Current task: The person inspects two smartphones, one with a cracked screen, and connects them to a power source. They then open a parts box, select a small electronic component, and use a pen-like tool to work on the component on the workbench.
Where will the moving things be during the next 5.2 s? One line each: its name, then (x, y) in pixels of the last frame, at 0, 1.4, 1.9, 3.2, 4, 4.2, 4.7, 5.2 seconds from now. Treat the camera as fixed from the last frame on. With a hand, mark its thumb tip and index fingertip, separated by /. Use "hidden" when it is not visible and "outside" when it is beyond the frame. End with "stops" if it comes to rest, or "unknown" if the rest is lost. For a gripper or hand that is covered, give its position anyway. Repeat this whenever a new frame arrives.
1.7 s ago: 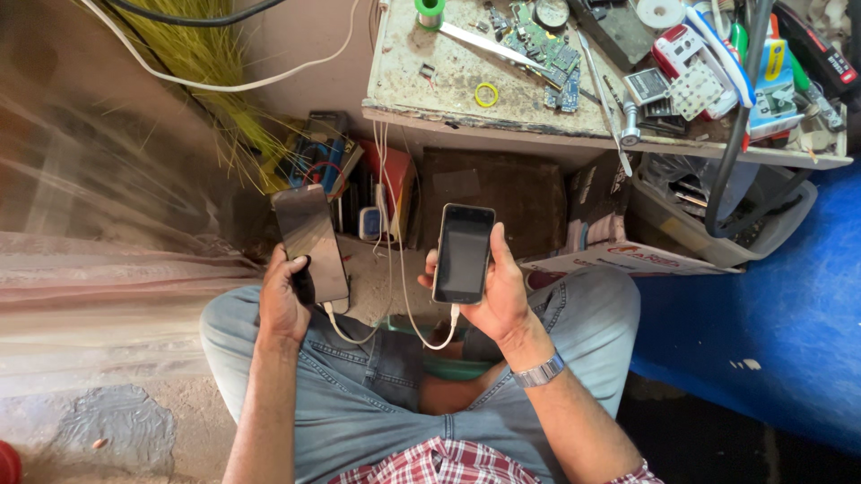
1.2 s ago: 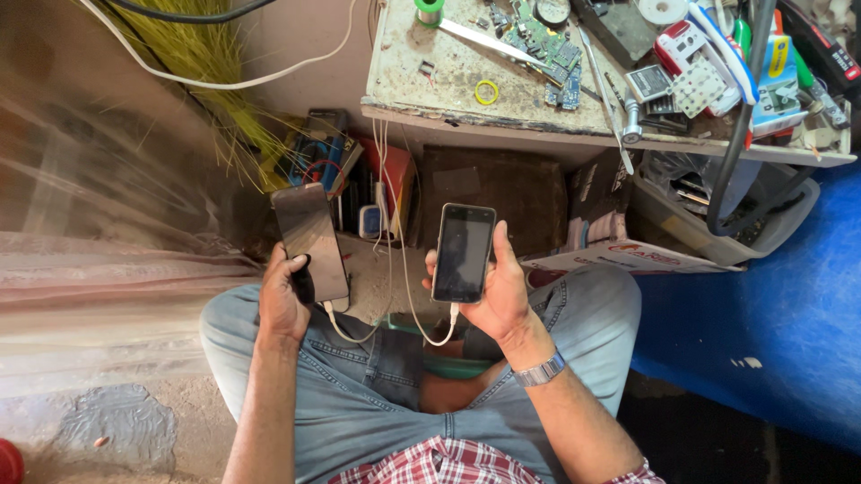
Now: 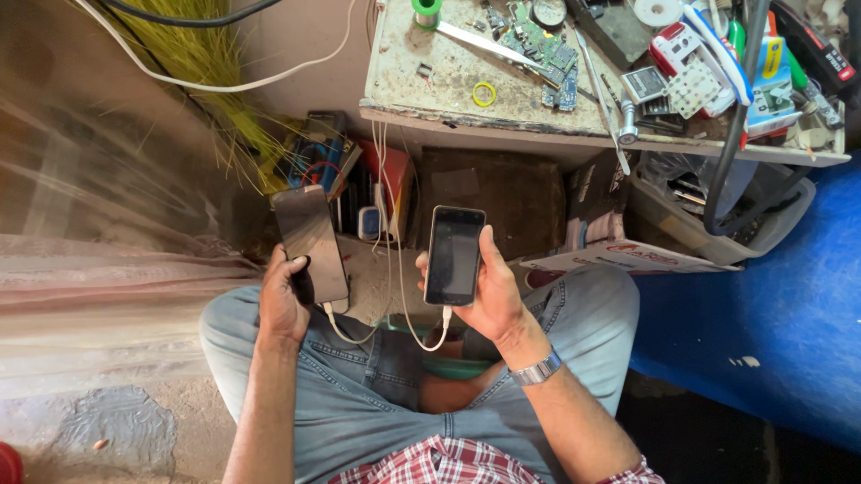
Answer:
white charging cable: (352, 340) (352, 342) (350, 342) (380, 341) stops
white charging cable: (429, 348) (431, 347) (397, 334) (440, 159) (430, 156) (425, 155) stops
left hand: (302, 262)/(307, 233) (303, 264)/(308, 237) (307, 262)/(312, 245) (329, 281)/(331, 250) stops
right hand: (491, 227)/(436, 241) (485, 232)/(438, 239) (475, 247)/(481, 222) (470, 248)/(430, 240) (478, 238)/(434, 231) (482, 241)/(434, 231) stops

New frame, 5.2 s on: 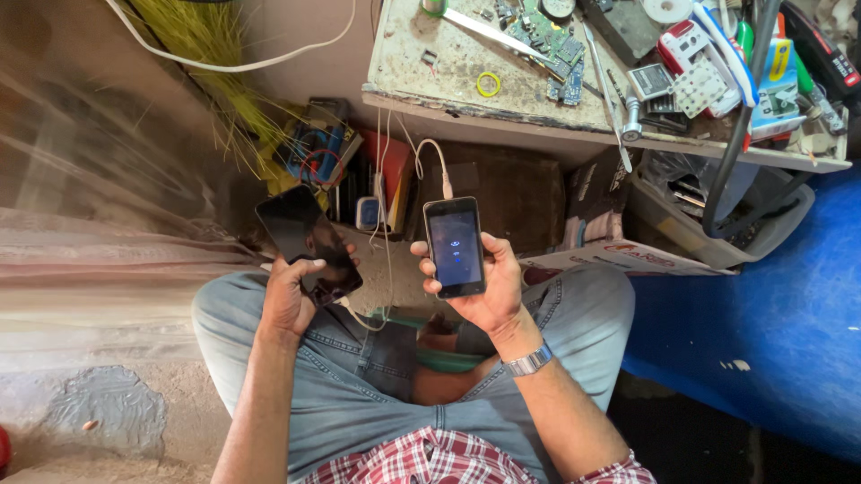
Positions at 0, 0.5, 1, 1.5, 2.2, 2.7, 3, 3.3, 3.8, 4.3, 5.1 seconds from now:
large black smartphone: (309, 245) (309, 245) (310, 241) (308, 242) (315, 239) (324, 238) (323, 235) (320, 232) (327, 235) (378, 225) (427, 186)
small smartphone with light rim: (455, 247) (453, 250) (450, 248) (449, 225) (410, 166) (403, 158) (402, 157) (394, 159) stops
white charging cable: (371, 328) (372, 328) (371, 325) (366, 327) (361, 317) (361, 309) (360, 307) (361, 308) (375, 317) (419, 313) (432, 260)
white charging cable: (428, 141) (424, 144) (418, 149) (437, 145) (430, 153) stops
left hand: (319, 266)/(325, 229) (318, 265)/(322, 228) (315, 262)/(325, 230) (308, 251)/(321, 230) (313, 247)/(331, 229) (322, 245)/(336, 225) (321, 244)/(337, 223) (320, 238)/(336, 222) (316, 233)/(334, 228) (303, 234)/(327, 232) (329, 245)/(340, 247)
right hand: (484, 232)/(434, 223) (482, 232)/(431, 225) (465, 233)/(429, 226) (465, 221)/(463, 216) (427, 173)/(427, 174) (413, 173)/(415, 175) (412, 181)/(410, 181) (411, 214)/(409, 214) (354, 272)/(349, 265) (405, 259)/(395, 249) (432, 205)/(431, 204)

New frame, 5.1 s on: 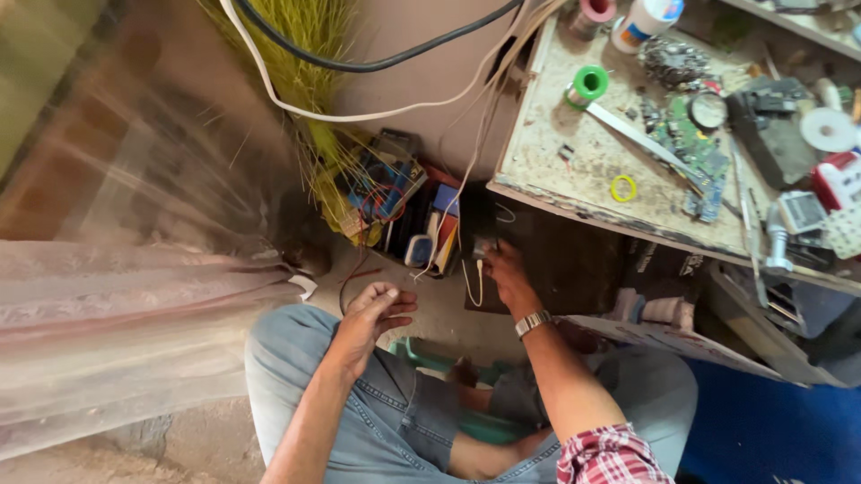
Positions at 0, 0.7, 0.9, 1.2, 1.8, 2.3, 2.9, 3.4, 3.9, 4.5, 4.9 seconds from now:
large black smartphone: (480, 226) (494, 222) (512, 248) (492, 272) (507, 315) (528, 262) (475, 233) (467, 220) (457, 222) (449, 234) (456, 237)
white charging cable: (475, 302) (492, 317) (530, 336) (518, 359) (528, 412) (514, 374) (463, 329) (449, 316) (439, 309) (432, 307) (428, 305)
left hand: (392, 291)/(400, 293) (397, 292)/(407, 293) (396, 291)/(406, 292) (402, 294)/(408, 295) (481, 277)/(474, 261) (431, 270)/(431, 265) (420, 268)/(414, 261) (427, 271)/(417, 264) (427, 269)/(417, 261) (425, 266)/(399, 249) (416, 269)/(392, 252)
right hand: (484, 246)/(482, 244) (509, 253)/(508, 248) (535, 278)/(530, 272) (519, 297)/(510, 289) (528, 344)/(510, 329) (540, 291)/(529, 283) (473, 245)/(473, 247) (455, 241)/(456, 244) (448, 243)/(448, 243) (447, 249)/(448, 247) (462, 272)/(469, 265)

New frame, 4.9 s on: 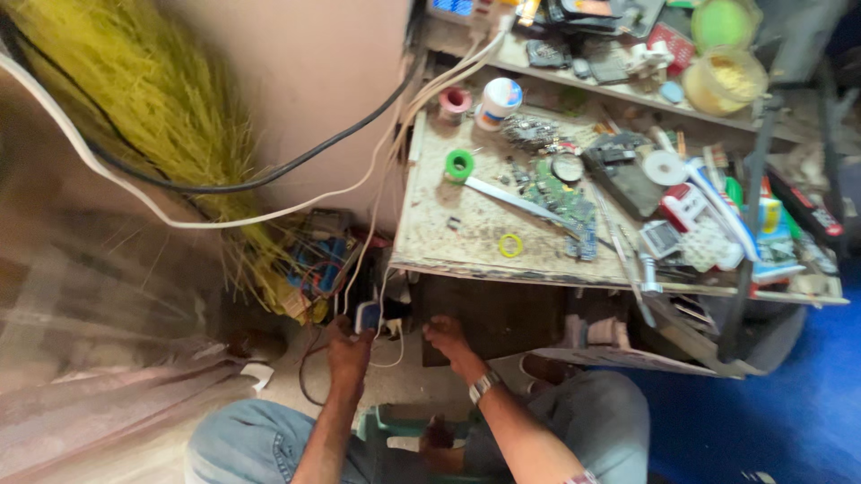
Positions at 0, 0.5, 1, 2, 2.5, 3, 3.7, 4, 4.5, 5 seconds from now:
small metal component: hidden hidden hidden (510, 175) (461, 139) (454, 145) stops
left hand: (370, 330)/(345, 318) (333, 389)/(312, 362) (301, 428)/(297, 409) stops
right hand: (417, 323)/(426, 314) (556, 345)/(556, 315) (547, 139)/(546, 107) (514, 186)/(528, 178) (477, 137)/(463, 126) (534, 155)/(539, 118) (566, 130)/(555, 101) (581, 126)/(572, 106) (515, 159)/(514, 153) (505, 152)/(525, 157)

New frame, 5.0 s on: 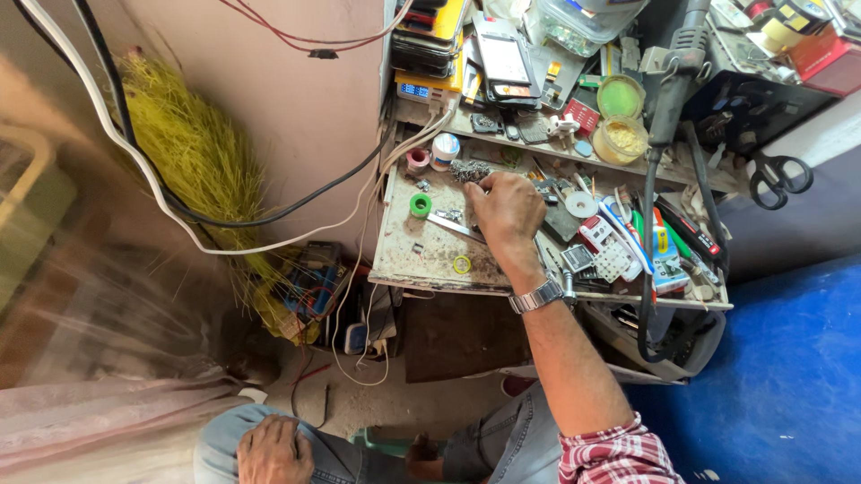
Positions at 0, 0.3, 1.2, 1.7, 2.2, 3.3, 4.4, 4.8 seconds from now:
round green compartment container: hidden hidden hidden hidden hidden (477, 423) outside outside
left hand: (297, 437)/(292, 418) (297, 440)/(293, 421) (296, 436)/(292, 420) (295, 437)/(291, 421) (291, 438)/(290, 424) (377, 451)/(379, 423) outside/(398, 457) outside/(403, 439)
right hand: (466, 189)/(482, 193) (469, 191)/(479, 197) (472, 340)/(465, 332) (551, 245)/(549, 241) (556, 241)/(553, 241) (543, 443)/(524, 432) outside (545, 432)/(538, 446)

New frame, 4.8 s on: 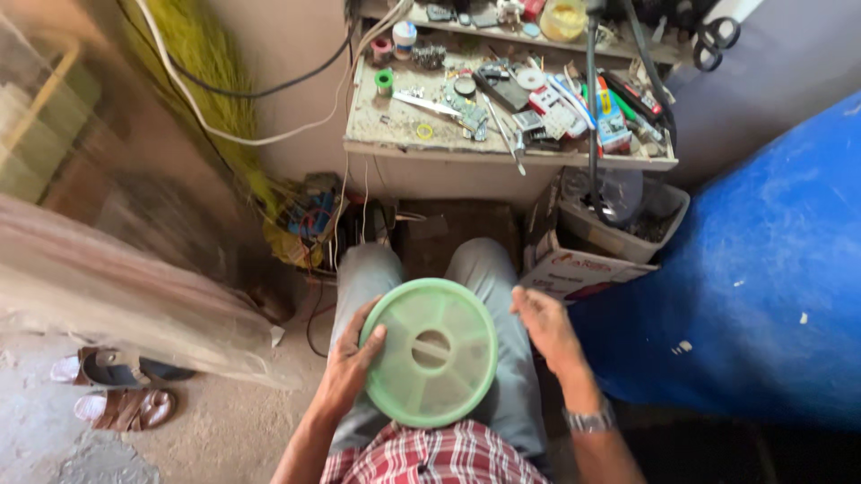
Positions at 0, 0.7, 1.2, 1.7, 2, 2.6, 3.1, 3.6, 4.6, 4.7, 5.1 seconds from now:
round green compartment container: (429, 352) (414, 323) (415, 324) (415, 312) (415, 343) (424, 359) stops
clear rectangular parts box: hidden hidden hidden (501, 214) (439, 271) (423, 289) (418, 273) (430, 236) (430, 236) (430, 236) (422, 257)
translucent lid with red dot: hidden hidden hidden (503, 219) (441, 286) (424, 303) (419, 294) (218, 284) (360, 300) (377, 301) (425, 298)
left hand: (382, 327)/(379, 300) (371, 305)/(371, 290) (372, 308)/(373, 293) (360, 298)/(357, 297) (345, 299)/(341, 282) (357, 325)/(324, 303) (351, 318)/(310, 293) (140, 350)/(125, 326) (265, 335)/(257, 307) (289, 334)/(278, 310) (349, 324)/(331, 300)
right hand: (515, 293)/(513, 315) (542, 129)/(535, 141) (552, 138)/(546, 149) (544, 236)/(545, 258) (499, 314)/(499, 329) (509, 328)/(529, 313) (502, 329)/(522, 302) (510, 290)/(497, 278) (478, 309)/(472, 286) (488, 312)/(487, 292) (513, 303)/(518, 291)

